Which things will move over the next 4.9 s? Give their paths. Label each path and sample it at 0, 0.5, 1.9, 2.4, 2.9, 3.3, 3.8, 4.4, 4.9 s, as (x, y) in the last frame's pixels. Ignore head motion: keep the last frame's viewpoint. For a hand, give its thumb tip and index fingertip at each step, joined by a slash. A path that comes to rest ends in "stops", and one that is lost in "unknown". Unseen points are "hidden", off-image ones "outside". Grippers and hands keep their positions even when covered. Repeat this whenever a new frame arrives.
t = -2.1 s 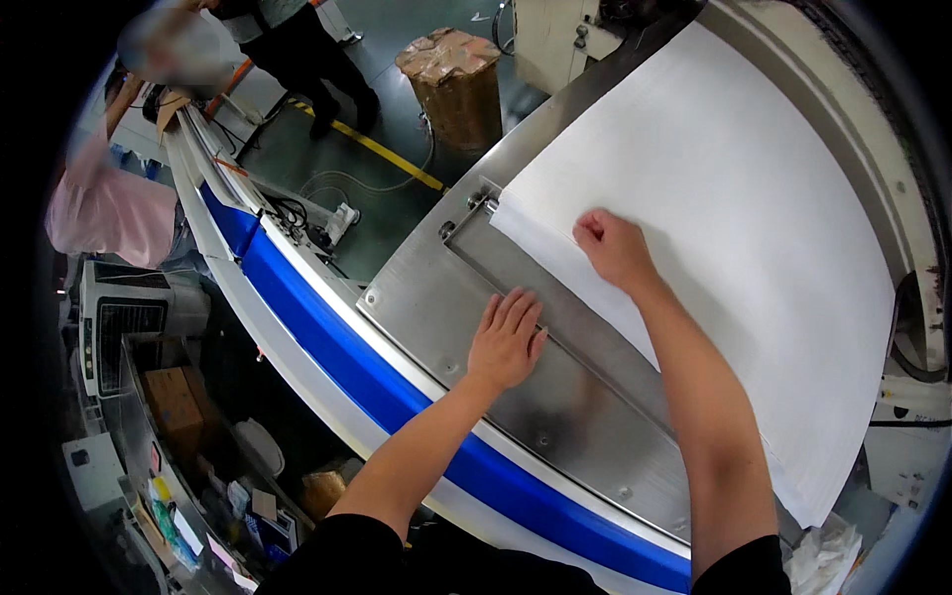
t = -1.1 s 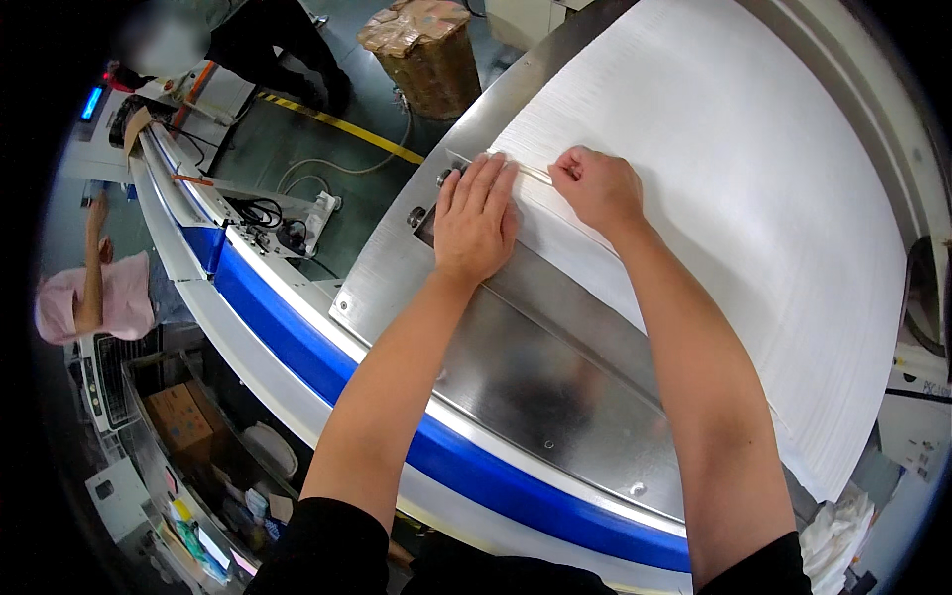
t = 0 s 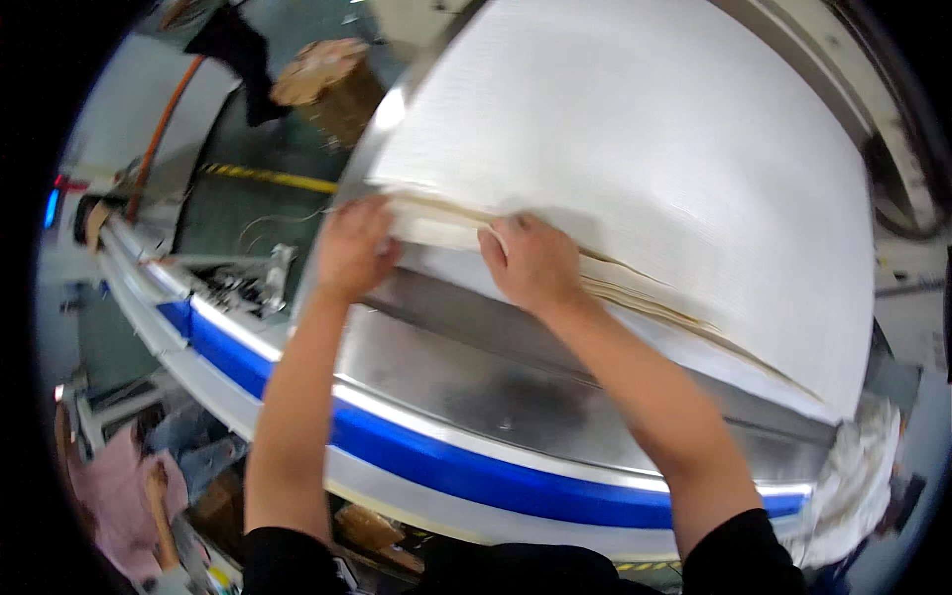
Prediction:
long white folded tissue stack: (573, 286) (717, 343) (731, 450) (628, 513) (624, 510) (628, 507) (560, 495) stops
left hand: (388, 241)/(390, 216) (368, 215)/(374, 202) (264, 301)/(277, 288) (301, 424)/(297, 417) (327, 392)/(321, 365) (420, 427)/(416, 406) (546, 488)/(555, 477) (618, 521)/(625, 511) (595, 545)/(590, 537)
right hand: (488, 237)/(503, 239) (802, 365)/(790, 379) (839, 483)/(840, 470) (796, 516)/(797, 518) (761, 525)/(765, 509) (739, 518)/(739, 502) (713, 514)/(715, 508) (651, 514)/(653, 508) (644, 503)/(648, 496)

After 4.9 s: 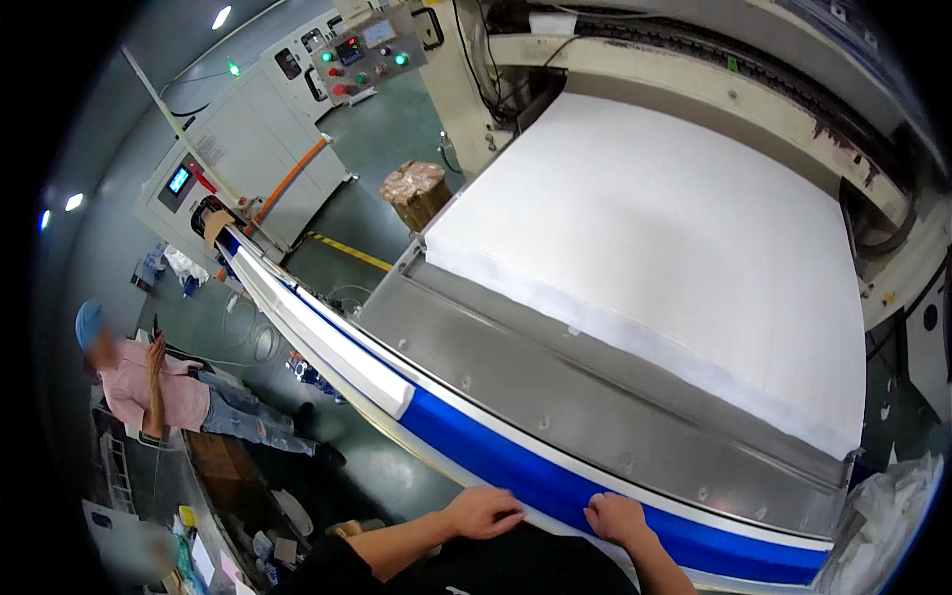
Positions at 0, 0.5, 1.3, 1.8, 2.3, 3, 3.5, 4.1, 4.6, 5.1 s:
smartphone in yellow case: hidden hidden hidden hidden hidden (315, 427) (318, 421) (353, 453) hidden hidden
left hand: (519, 518)/(518, 512) (456, 523)/(455, 529) (446, 508)/(448, 502) (420, 517)/(429, 504) (384, 497)/(384, 492) (319, 445)/(330, 429) (310, 438)/(333, 412) (361, 467)/(362, 467) (429, 500)/(429, 505) (432, 492)/(428, 492)
right hand: (588, 513)/(596, 511) (580, 509)/(587, 506) (579, 513)/(588, 512) (545, 491)/(553, 490) (535, 485)/(542, 483) (534, 478)/(543, 477) (541, 486)/(549, 484) (542, 484)/(551, 484) (537, 483)/(545, 481) (544, 488)/(554, 490)

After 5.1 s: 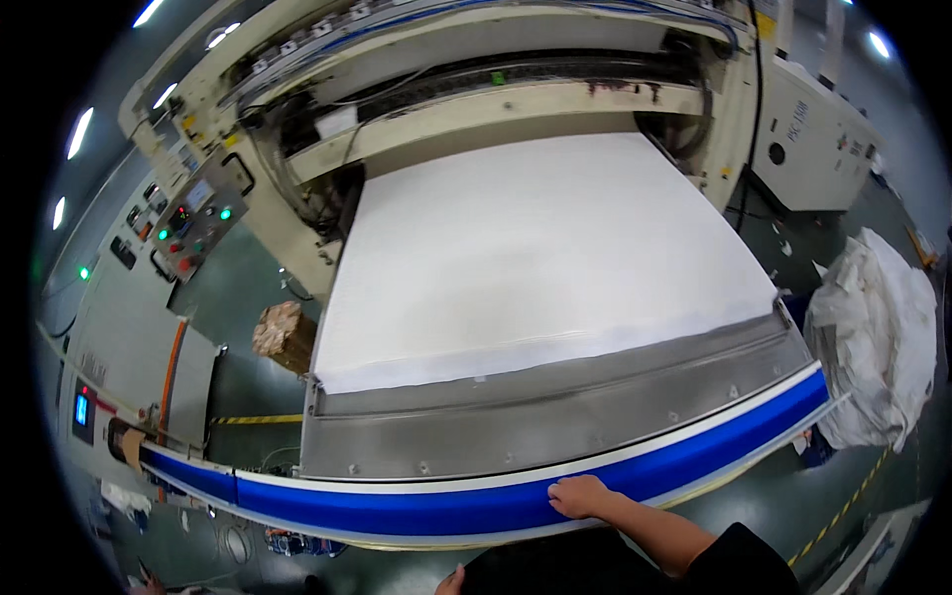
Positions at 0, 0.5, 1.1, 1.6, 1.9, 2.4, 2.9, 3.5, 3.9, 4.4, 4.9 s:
long white folded tissue stack: hidden hidden hidden hidden (399, 370) (399, 370) (395, 370) (420, 379) (510, 372) (587, 364) (576, 364)
left hand: (470, 573)/(466, 577) (447, 585)/(436, 581) (390, 470)/(382, 458) (401, 419)/(390, 406) (401, 419)/(391, 406) (363, 399)/(349, 381) (345, 384)/(337, 364) (341, 402)/(338, 390) (330, 395)/(334, 388) (302, 391)/(297, 396) (284, 389)/(286, 387)
right hand: (554, 504)/(562, 501) (576, 489)/(582, 486) (536, 439)/(539, 437) (400, 376)/(406, 376) (351, 357)/(357, 357) (353, 353)/(358, 353) (353, 352)/(359, 351) (394, 374)/(404, 371) (636, 321)/(650, 336) (756, 311)/(762, 311) (777, 318)/(773, 315)

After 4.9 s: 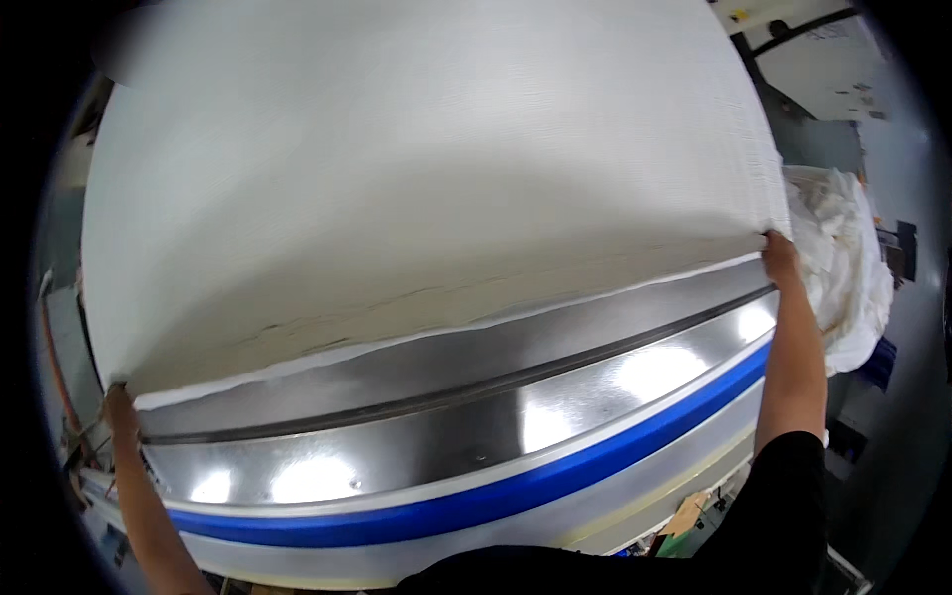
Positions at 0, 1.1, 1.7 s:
long white folded tissue stack: (446, 312) (467, 504) (456, 502)
left hand: (117, 386)/(118, 378) (216, 531)/(216, 526) (201, 490)/(191, 477)
right hand: (772, 249)/(768, 237) (783, 380)/(784, 379) (761, 406)/(761, 397)

